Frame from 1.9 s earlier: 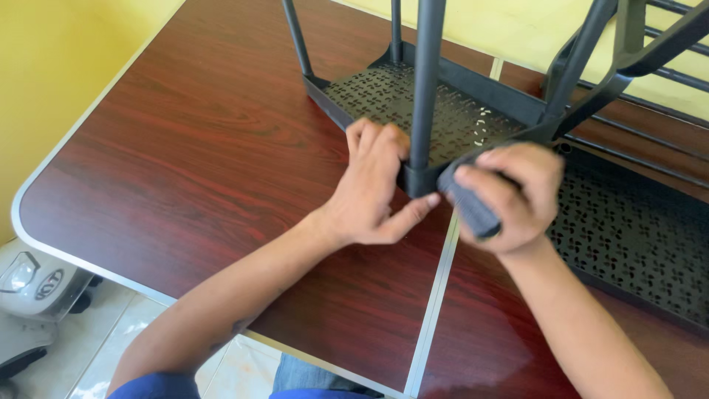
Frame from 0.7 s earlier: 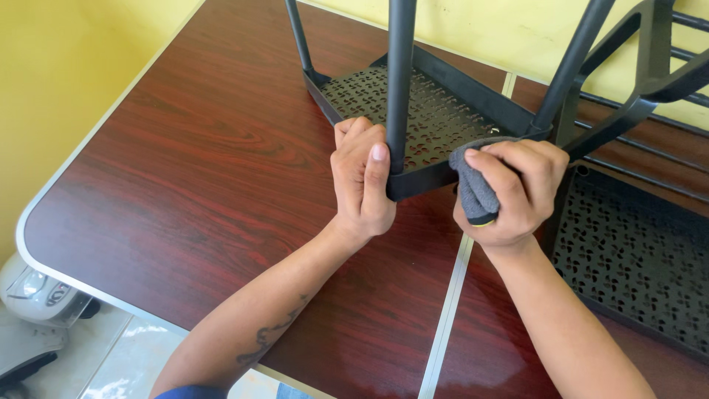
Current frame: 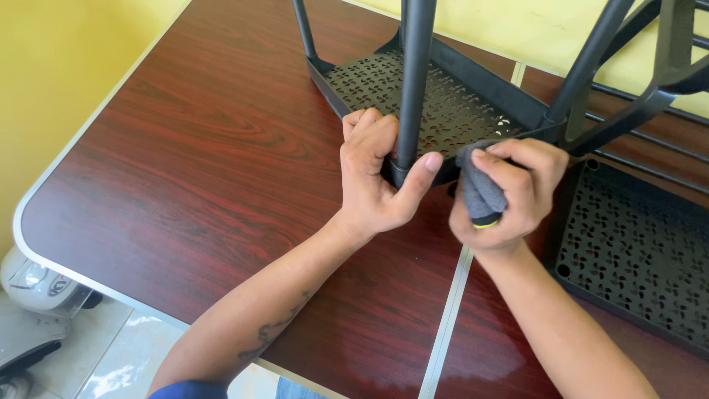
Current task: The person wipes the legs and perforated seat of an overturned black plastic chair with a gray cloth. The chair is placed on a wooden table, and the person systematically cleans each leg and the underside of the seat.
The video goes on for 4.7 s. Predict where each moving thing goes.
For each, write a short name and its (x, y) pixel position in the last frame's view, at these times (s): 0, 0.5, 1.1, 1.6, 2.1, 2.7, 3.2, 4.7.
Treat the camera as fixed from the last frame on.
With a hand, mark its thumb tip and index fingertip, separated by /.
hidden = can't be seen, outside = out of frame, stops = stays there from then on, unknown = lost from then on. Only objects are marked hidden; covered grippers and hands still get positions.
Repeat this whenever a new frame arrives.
gray cloth with yellow and black trim: (480, 187) (490, 184) (523, 160) (471, 187) (459, 190) (478, 178) (548, 144) (532, 155)
left hand: (435, 157)/(396, 169) (421, 142)/(406, 159) (411, 142)/(400, 164) (413, 147)/(402, 162) stops
right hand: (465, 169)/(481, 158) (471, 163)/(490, 153) (496, 140)/(515, 130) (455, 174)/(468, 156) (444, 174)/(456, 155) (461, 166)/(476, 147) (527, 121)/(545, 122) (510, 138)/(530, 140)

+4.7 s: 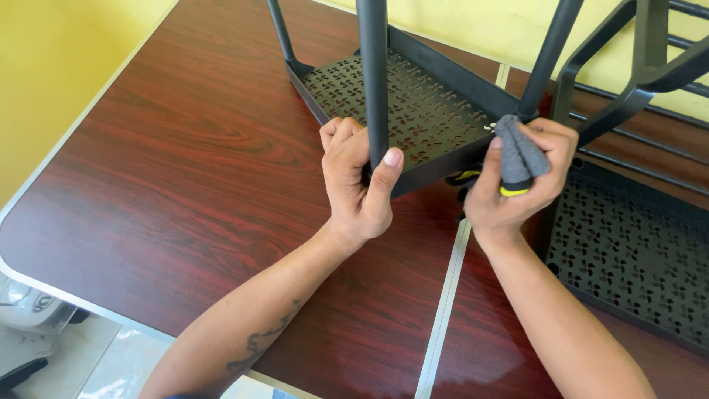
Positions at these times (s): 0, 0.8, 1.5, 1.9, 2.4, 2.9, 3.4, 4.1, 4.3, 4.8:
gray cloth with yellow and black trim: (518, 155) (513, 159) (514, 156) (477, 177) (519, 152) (489, 169) (484, 172) (465, 187) (445, 202) (492, 169)
right hand: (496, 139)/(516, 141) (489, 143)/(509, 145) (493, 140)/(512, 143) (454, 162)/(474, 154) (497, 137)/(514, 139) (468, 153)/(489, 147) (464, 158)/(485, 151) (441, 167)/(462, 157) (430, 184)/(443, 173) (471, 153)/(490, 147)

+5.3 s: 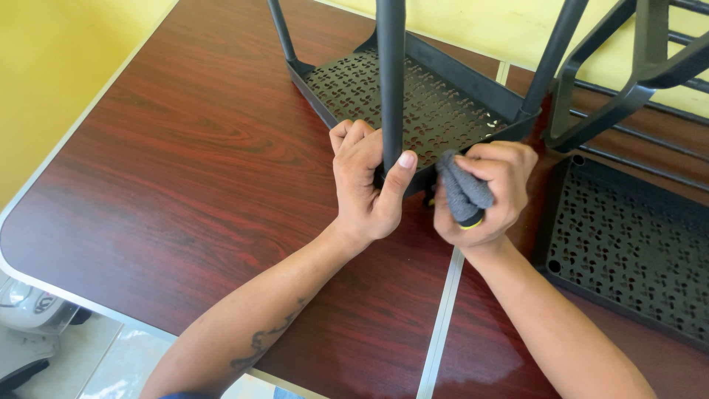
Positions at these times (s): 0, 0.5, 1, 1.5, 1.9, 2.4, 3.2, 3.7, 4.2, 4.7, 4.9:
gray cloth with yellow and black trim: (464, 190) (464, 191) (490, 172) (468, 187) (489, 171) (513, 157) (469, 188) (511, 166) (522, 162) (550, 147) (545, 142)
left hand: (413, 155)/(398, 172) (414, 155)/(399, 170) (414, 155)/(400, 172) (413, 156)/(398, 172) (413, 156)/(398, 172) (412, 156)/(397, 174) (403, 153)/(390, 174) (400, 155)/(388, 174) (398, 153)/(384, 175) (401, 151)/(389, 171) (393, 139)/(359, 121)
right hand: (442, 173)/(462, 163) (444, 174)/(463, 163) (465, 154)/(489, 147) (447, 170)/(467, 160) (468, 151)/(490, 148) (486, 139)/(507, 140) (449, 174)/(471, 167) (495, 154)/(512, 151) (504, 146)/(523, 146) (532, 142)/(549, 131) (521, 133)/(540, 127)

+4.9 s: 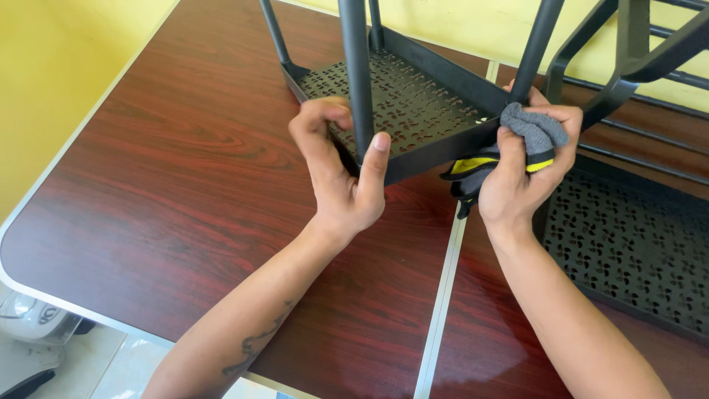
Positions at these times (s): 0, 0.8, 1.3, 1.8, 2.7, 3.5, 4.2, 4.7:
black plastic rack with perforated tray and round legs: (397, 100) (405, 84) (394, 94) (424, 102) (431, 96) stops
gray cloth with yellow and black trim: (532, 139) (528, 141) (467, 180) (488, 173) (470, 158) (484, 142) (475, 155) (479, 163)
left hand: (379, 139)/(346, 122) (421, 152)/(392, 124) (411, 179)/(402, 159) (425, 171)/(370, 171) (413, 180)/(396, 156) (426, 181)/(390, 176) (427, 181)/(385, 176) (427, 189)/(391, 177)
right hand: (508, 130)/(526, 123) (499, 124)/(530, 119) (439, 161)/(465, 146) (458, 174)/(481, 140) (462, 146)/(462, 133) (478, 140)/(473, 128) (465, 151)/(463, 143) (465, 153)/(465, 149)

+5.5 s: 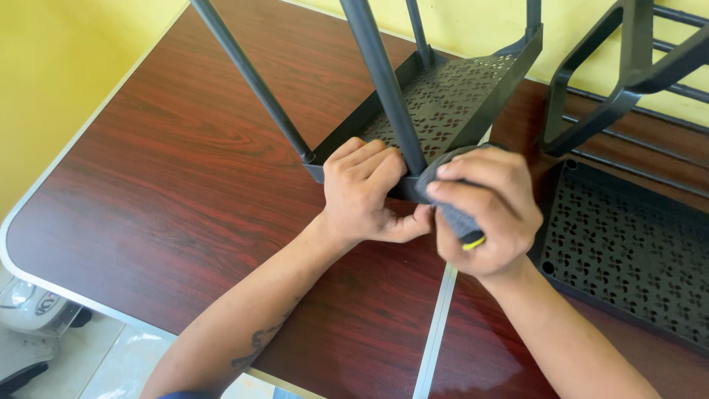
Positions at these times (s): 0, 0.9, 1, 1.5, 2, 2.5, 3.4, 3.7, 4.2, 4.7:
black plastic rack with perforated tray and round legs: (441, 107) (443, 108) (444, 106) (455, 106) (456, 111) (455, 115) (450, 119) (451, 118) (449, 117) (445, 119)
gray cloth with yellow and black trim: (452, 203) (479, 182) (483, 179) (484, 197) (479, 180) (510, 152) (474, 191) (484, 177) (453, 205) (493, 164)
left hand: (438, 201)/(394, 181) (426, 190)/(396, 172) (425, 190)/(395, 171) (434, 197)/(403, 171) (432, 201)/(401, 174) (448, 212)/(401, 182) (442, 202)/(405, 185) (439, 201)/(407, 182) (433, 200)/(401, 185) (433, 205)/(406, 184)
right hand: (433, 197)/(440, 190) (466, 168)/(469, 164) (471, 168)/(476, 163) (461, 208)/(482, 201) (470, 172)/(473, 169) (500, 148)/(499, 142) (463, 185)/(464, 177) (473, 168)/(474, 165) (441, 193)/(441, 187) (482, 160)/(482, 150)

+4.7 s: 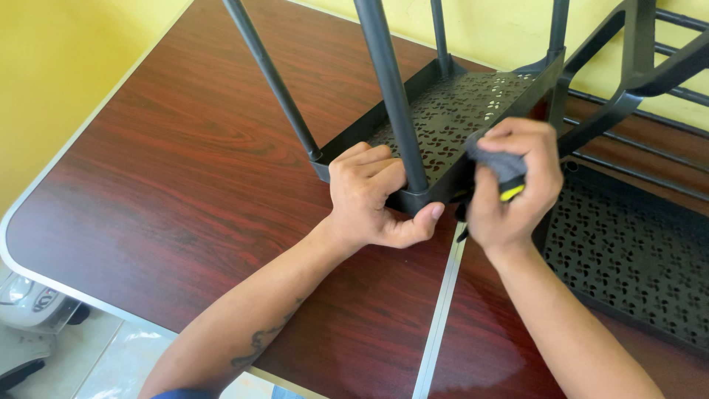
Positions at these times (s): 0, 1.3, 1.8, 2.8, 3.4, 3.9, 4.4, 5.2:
black plastic rack with perforated tray and round legs: (452, 120) (402, 128) (395, 117) (394, 117) (395, 116) (398, 115) (407, 126) (406, 122)
gray cloth with yellow and black trim: (498, 165) (470, 156) (400, 170) (469, 126) (451, 153) (443, 167) (419, 195) (456, 157)
left hand: (439, 205)/(411, 183) (335, 186)/(304, 178) (380, 182)/(325, 130) (375, 170)/(350, 138) (382, 177)/(359, 142) (385, 176)/(361, 145) (386, 192)/(368, 159) (376, 185)/(364, 142)
right hand: (488, 161)/(488, 152) (465, 153)/(458, 138) (396, 169)/(380, 148) (456, 119)/(447, 115) (442, 131)/(434, 132) (436, 148)/(429, 146) (408, 176)/(405, 177) (451, 138)/(446, 130)

